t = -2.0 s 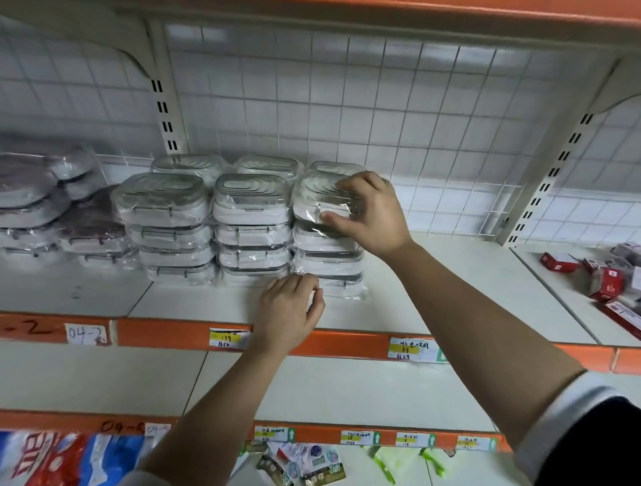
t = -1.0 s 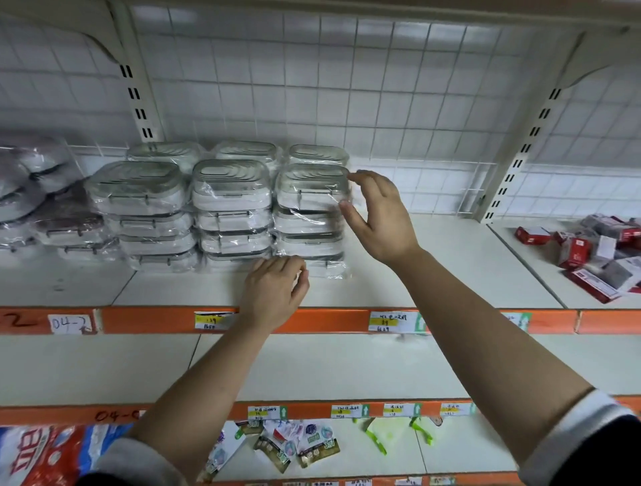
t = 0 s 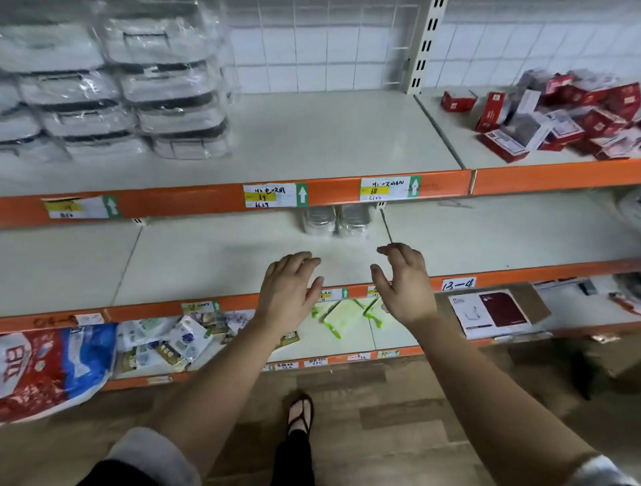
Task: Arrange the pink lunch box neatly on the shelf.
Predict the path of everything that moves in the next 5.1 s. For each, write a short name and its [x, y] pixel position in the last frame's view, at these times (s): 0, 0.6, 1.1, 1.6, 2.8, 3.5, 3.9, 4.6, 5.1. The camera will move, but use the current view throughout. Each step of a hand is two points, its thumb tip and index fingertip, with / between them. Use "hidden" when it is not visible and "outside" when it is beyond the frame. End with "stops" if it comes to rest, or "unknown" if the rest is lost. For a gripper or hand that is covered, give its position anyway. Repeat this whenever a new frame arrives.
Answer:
clear lunch box with gray-green lid: [319, 215] [319, 215] [318, 216] [321, 248] [239, 181] [233, 148] [181, 10] outside outside
clear lunch box with gray-green lid: [354, 214] [354, 214] [346, 215] [365, 243] [358, 183] [313, 144] [273, 137] [255, 120] [259, 120]
left hand: [317, 279]/[315, 266] [327, 236]/[319, 217] [328, 229]/[314, 222] [328, 265]/[314, 255] [257, 210]/[235, 177] [235, 169]/[219, 134] [162, 21]/outside outside outside
right hand: [377, 266]/[380, 252] [352, 243]/[360, 223] [341, 225]/[351, 218] [355, 257]/[368, 249] [355, 208]/[365, 186] [332, 159]/[344, 150] [272, 158]/[304, 142] [254, 146]/[277, 124] [254, 141]/[279, 123]

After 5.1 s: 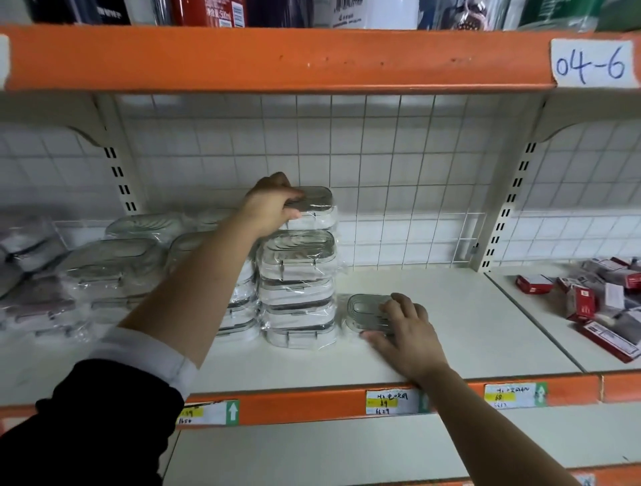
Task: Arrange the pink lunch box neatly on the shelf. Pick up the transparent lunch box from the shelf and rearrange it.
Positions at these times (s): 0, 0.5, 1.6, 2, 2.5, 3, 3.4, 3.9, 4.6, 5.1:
clear lunch box with gray-green lid: [371, 315] [394, 286] [285, 233] [288, 230] [294, 231] stops
clear lunch box with gray-green lid: [400, 396] [400, 396] [400, 396] [400, 396] [400, 396] [400, 396] [400, 396] [400, 396] [387, 421] outside
clear lunch box with gray-green lid: [434, 396] [434, 396] [434, 396] [434, 396] [434, 396] [434, 396] [434, 396] [434, 396] [433, 412] outside
left hand: [298, 210]/[301, 189] [276, 290]/[274, 285] [270, 338]/[266, 343] [272, 338]/[269, 344] [341, 385]/[335, 386] outside [421, 466]/[413, 452] [402, 410]/[393, 382] [389, 434]/[375, 419] outside/[380, 473]
right hand: [363, 332]/[381, 310] [385, 303]/[406, 288] [275, 240]/[297, 219] [300, 243]/[315, 206] [414, 326]/[421, 296] [519, 467]/[515, 445] [474, 454]/[470, 433] [434, 414]/[437, 388] [423, 420]/[432, 406] outside/[477, 477]

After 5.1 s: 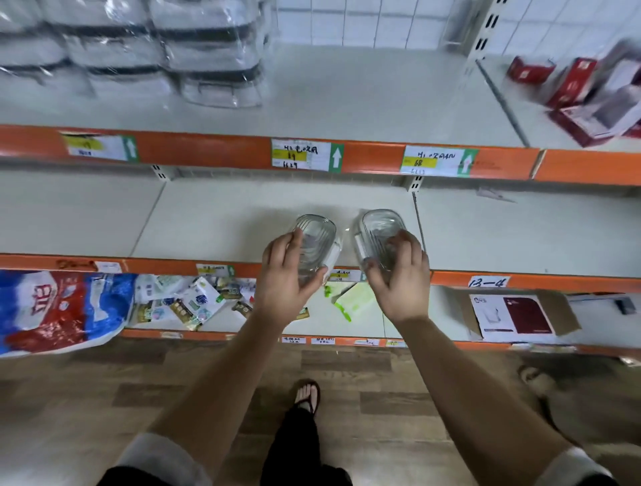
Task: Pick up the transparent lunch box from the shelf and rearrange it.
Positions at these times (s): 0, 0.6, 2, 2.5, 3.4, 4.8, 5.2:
clear lunch box with gray-green lid: [316, 243] [246, 189] outside outside outside outside outside
clear lunch box with gray-green lid: [381, 238] [358, 170] [289, 76] [288, 75] [279, 67] outside outside
left hand: [322, 264]/[295, 233] [253, 207]/[230, 162] [119, 47]/outside outside outside [59, 59]/[83, 78] [57, 63]/[75, 75]
right hand: [370, 261]/[387, 247] [353, 209]/[377, 176] [288, 93]/[312, 90] [280, 98]/[308, 79] [271, 80]/[307, 73] outside outside

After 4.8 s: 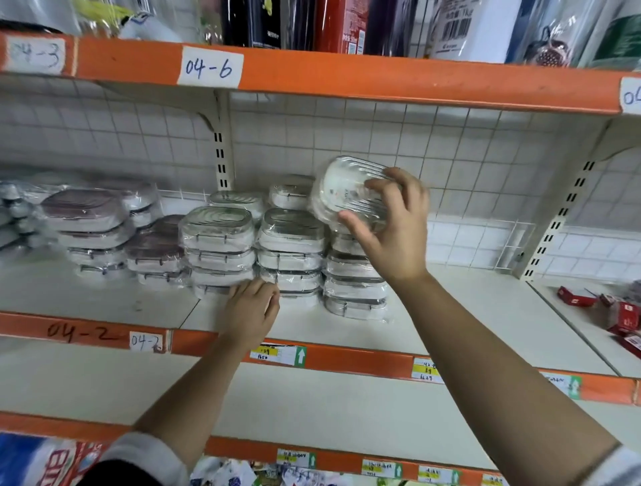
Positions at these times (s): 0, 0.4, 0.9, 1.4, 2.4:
clear lunch box with gray-green lid: [354, 195] [286, 200] [282, 210] [285, 207] [290, 209]
left hand: [276, 296]/[274, 300] [269, 296]/[269, 298] [268, 296]/[269, 298] [265, 298]/[269, 298] [263, 294]/[265, 292]
right hand: [343, 211]/[366, 191] [277, 211]/[291, 186] [271, 219]/[292, 198] [277, 214]/[298, 201] [335, 237]/[347, 205]

